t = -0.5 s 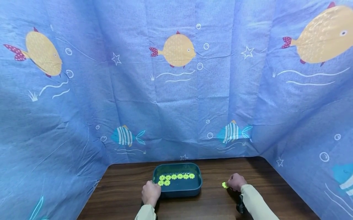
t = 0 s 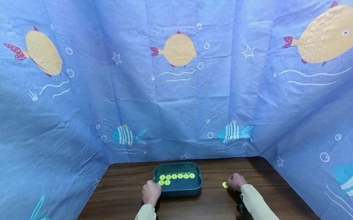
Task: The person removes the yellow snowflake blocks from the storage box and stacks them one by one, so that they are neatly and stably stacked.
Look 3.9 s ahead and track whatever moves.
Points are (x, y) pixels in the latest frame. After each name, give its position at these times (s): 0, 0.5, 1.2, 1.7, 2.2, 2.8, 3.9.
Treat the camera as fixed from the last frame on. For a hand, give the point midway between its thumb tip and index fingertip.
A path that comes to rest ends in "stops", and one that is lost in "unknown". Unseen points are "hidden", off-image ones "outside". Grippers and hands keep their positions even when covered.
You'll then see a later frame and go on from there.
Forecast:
right hand: (231, 187) (232, 187) (206, 174) (187, 173) (184, 184) stops

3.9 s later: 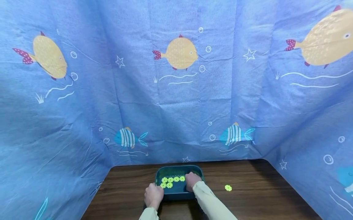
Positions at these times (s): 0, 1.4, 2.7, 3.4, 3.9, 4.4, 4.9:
yellow snowflake block: hidden (216, 169) (228, 186) stops
right hand: (188, 188) (217, 168) (233, 187) (231, 187) (231, 188) (231, 188) (225, 180)

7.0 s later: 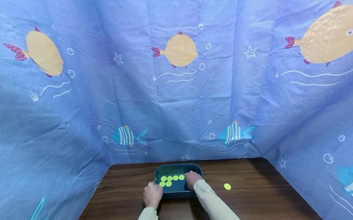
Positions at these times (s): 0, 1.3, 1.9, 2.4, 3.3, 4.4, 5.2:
yellow snowflake block: hidden (207, 165) (228, 181) (227, 184) stops
right hand: (189, 185) (208, 167) (230, 182) (230, 185) (230, 186) (227, 181) (184, 178)

